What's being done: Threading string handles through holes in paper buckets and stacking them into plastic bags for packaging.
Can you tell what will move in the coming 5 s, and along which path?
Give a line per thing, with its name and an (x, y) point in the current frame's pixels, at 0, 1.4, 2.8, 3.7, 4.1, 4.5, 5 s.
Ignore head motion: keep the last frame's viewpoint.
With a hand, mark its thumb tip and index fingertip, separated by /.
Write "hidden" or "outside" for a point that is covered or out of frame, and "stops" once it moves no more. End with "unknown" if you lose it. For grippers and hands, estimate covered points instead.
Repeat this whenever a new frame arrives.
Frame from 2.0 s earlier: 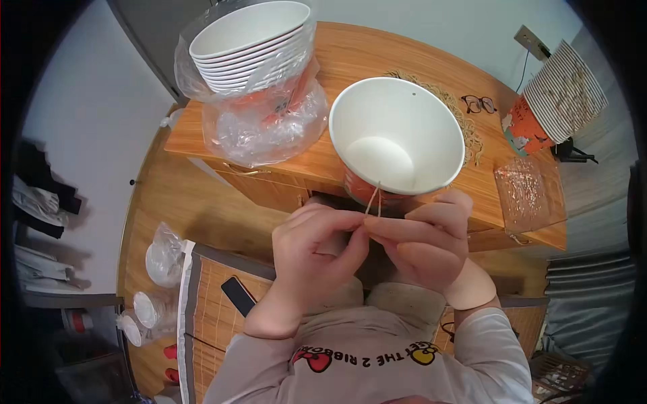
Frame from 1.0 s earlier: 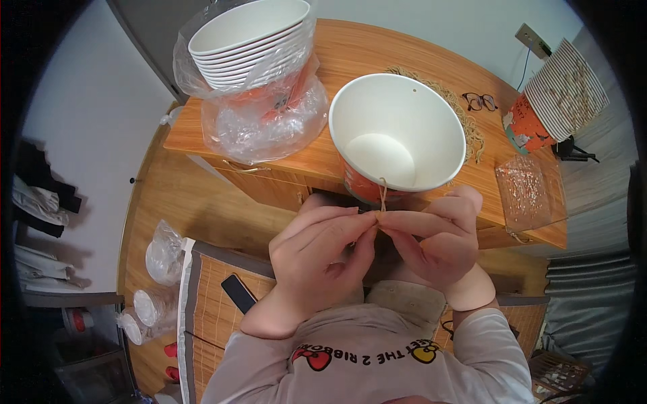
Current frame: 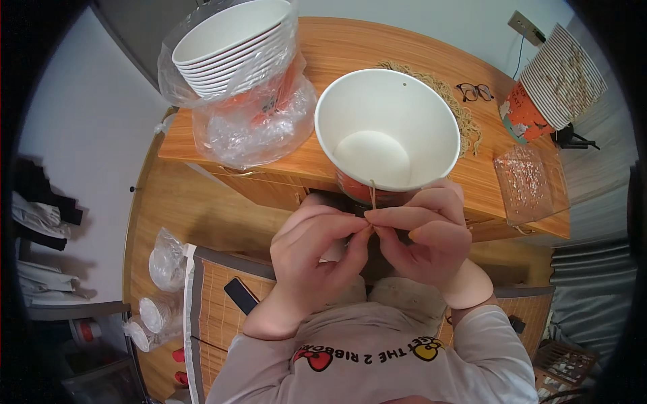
white and orange paper bucket: (386, 133) (386, 133) (386, 133) (386, 133) (386, 133) (386, 133) (389, 190)
piece of tan twine: (373, 203) (367, 205) (366, 198) (372, 211) (361, 247) (363, 248) (428, 207)
left hand: (362, 228)/(360, 221) (360, 217)/(363, 203) (362, 204)/(360, 203) (361, 218)/(366, 223) (349, 188)/(368, 198) (371, 210)/(319, 182) (355, 246)/(332, 140)
right hand: (376, 227)/(387, 232) (374, 220)/(409, 203) (373, 221)/(403, 213) (366, 252)/(359, 252) (352, 296)/(378, 304) (360, 310)/(371, 312) (495, 208)/(505, 204)

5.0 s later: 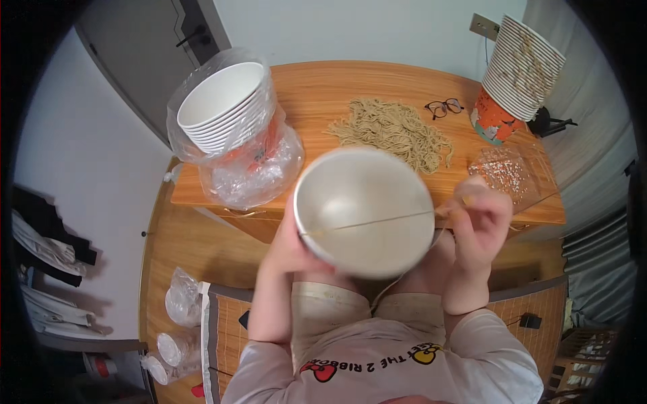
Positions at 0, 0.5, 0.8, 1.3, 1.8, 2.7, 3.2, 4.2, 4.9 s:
white and orange paper bucket: (364, 212) (356, 199) (356, 174) stops
piece of tan twine: (389, 219) (399, 190) (389, 182) (393, 197) (414, 185) (414, 179) (415, 178) (415, 176) (410, 170)
left hand: (342, 263)/(315, 177) (278, 196)/(275, 174) (321, 253)/(343, 253) (362, 250)/(391, 233) (337, 257)/(348, 273) (369, 271)/(368, 266) (348, 258)/(347, 255) (346, 236)/(344, 236) (345, 234)/(343, 234)
right hand: (451, 209)/(458, 203) (430, 217)/(415, 213) (408, 213)/(393, 203) (416, 260)/(411, 256) (415, 227)/(415, 225) (375, 262)/(377, 260) (367, 270)/(381, 236) (379, 231)/(366, 207) (375, 232)/(356, 216)

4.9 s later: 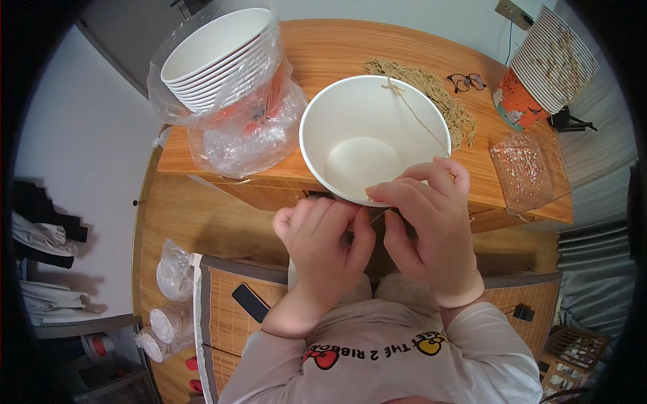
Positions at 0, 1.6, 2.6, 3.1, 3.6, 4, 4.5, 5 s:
left hand: (360, 214)/(358, 214) (373, 259)/(375, 255) (365, 243)/(365, 244) (365, 249)/(368, 246) (373, 255)/(372, 250) (375, 253)/(378, 248) (367, 244)/(368, 243) (365, 247)/(367, 247)
right hand: (399, 215)/(380, 196) (382, 259)/(381, 260) (381, 251)/(370, 233) (387, 256)/(385, 237) (386, 256)/(383, 250) (382, 251)/(381, 248) (393, 236)/(395, 229) (380, 246)/(382, 224)

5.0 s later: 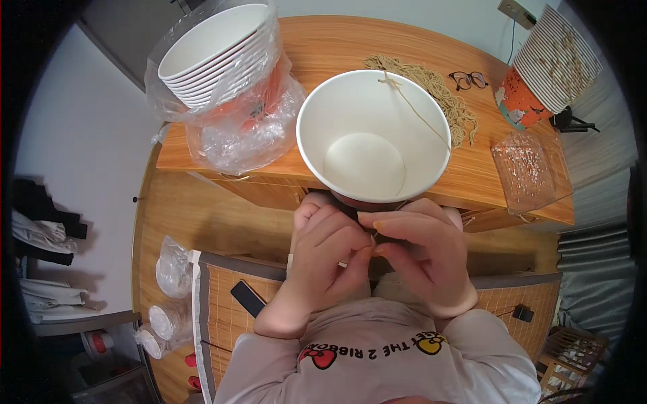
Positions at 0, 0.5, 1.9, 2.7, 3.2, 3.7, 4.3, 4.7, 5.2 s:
white and orange paper bucket: (373, 138) (373, 138) (373, 138) (373, 138) (373, 138) (373, 138) (375, 136) (368, 128) (362, 126)
piece of tan twine: (448, 150) (449, 149) (441, 142) (433, 131) (448, 148) (414, 108) (426, 120) (383, 156) (336, 195)
left hand: (363, 246)/(365, 246) (375, 254)/(376, 249) (365, 205)/(360, 206) (360, 223)/(353, 201) (366, 226)/(369, 214) (366, 213)/(355, 204) (356, 212)/(337, 203) (315, 199)/(305, 192) (302, 171)/(296, 165)
right hand: (379, 245)/(380, 224) (376, 251)/(383, 234) (388, 215)/(396, 182) (397, 194)/(379, 177) (408, 242)/(411, 202) (375, 193)/(371, 184) (372, 211)/(376, 198) (352, 211)/(364, 199) (337, 189)/(328, 172)

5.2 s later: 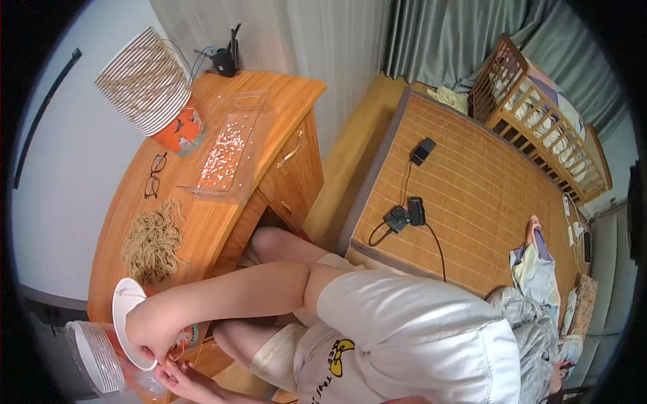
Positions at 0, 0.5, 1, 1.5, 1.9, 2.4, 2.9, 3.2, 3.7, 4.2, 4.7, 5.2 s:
piece of tan twine: (180, 348) hidden hidden hidden hidden hidden (153, 281) (165, 289) (168, 290) (170, 288) (165, 289) (164, 288)
left hand: (163, 358)/(162, 357) (173, 338)/(171, 331) (170, 312)/(168, 311) (158, 302)/(160, 293) (158, 306)/(168, 298) (176, 334)/(180, 323) (192, 342)/(182, 334) (197, 342)/(188, 339) (197, 342)/(189, 344) (198, 342)/(187, 343) (199, 344)/(186, 345) (204, 345)/(189, 338)
right hand: (163, 358)/(157, 354) (163, 344)/(158, 336) (157, 298)/(151, 295) unknown

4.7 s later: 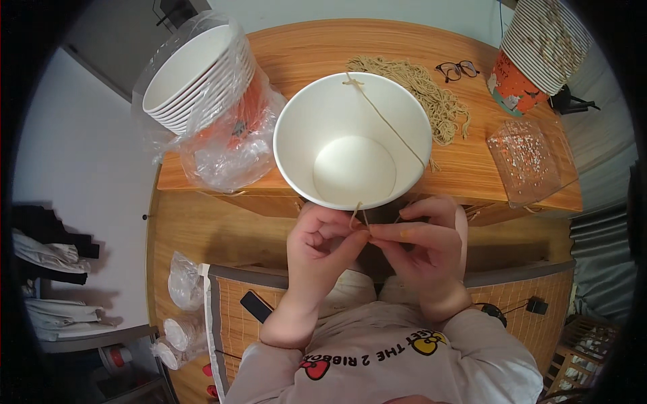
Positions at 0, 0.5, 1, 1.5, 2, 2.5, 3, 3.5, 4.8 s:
piece of tan twine: (423, 167) (425, 167) (426, 165) (416, 165) (412, 168) (405, 162) (411, 169) (412, 170) (420, 178)
left hand: (358, 236)/(347, 221) (362, 245)/(361, 221) (358, 236)/(353, 225) (344, 235)/(340, 228) (351, 234)/(342, 229) (348, 241)/(341, 235) (343, 237)/(338, 229) (344, 237)/(340, 237) (345, 236)/(341, 236)
right hand: (371, 243)/(378, 231) (366, 246)/(368, 232) (362, 239)/(366, 227) (355, 247)/(354, 230) (369, 246)/(369, 239) (364, 240)/(363, 235) (367, 248)/(367, 241) (364, 244)/(370, 245) (363, 239)/(375, 247)

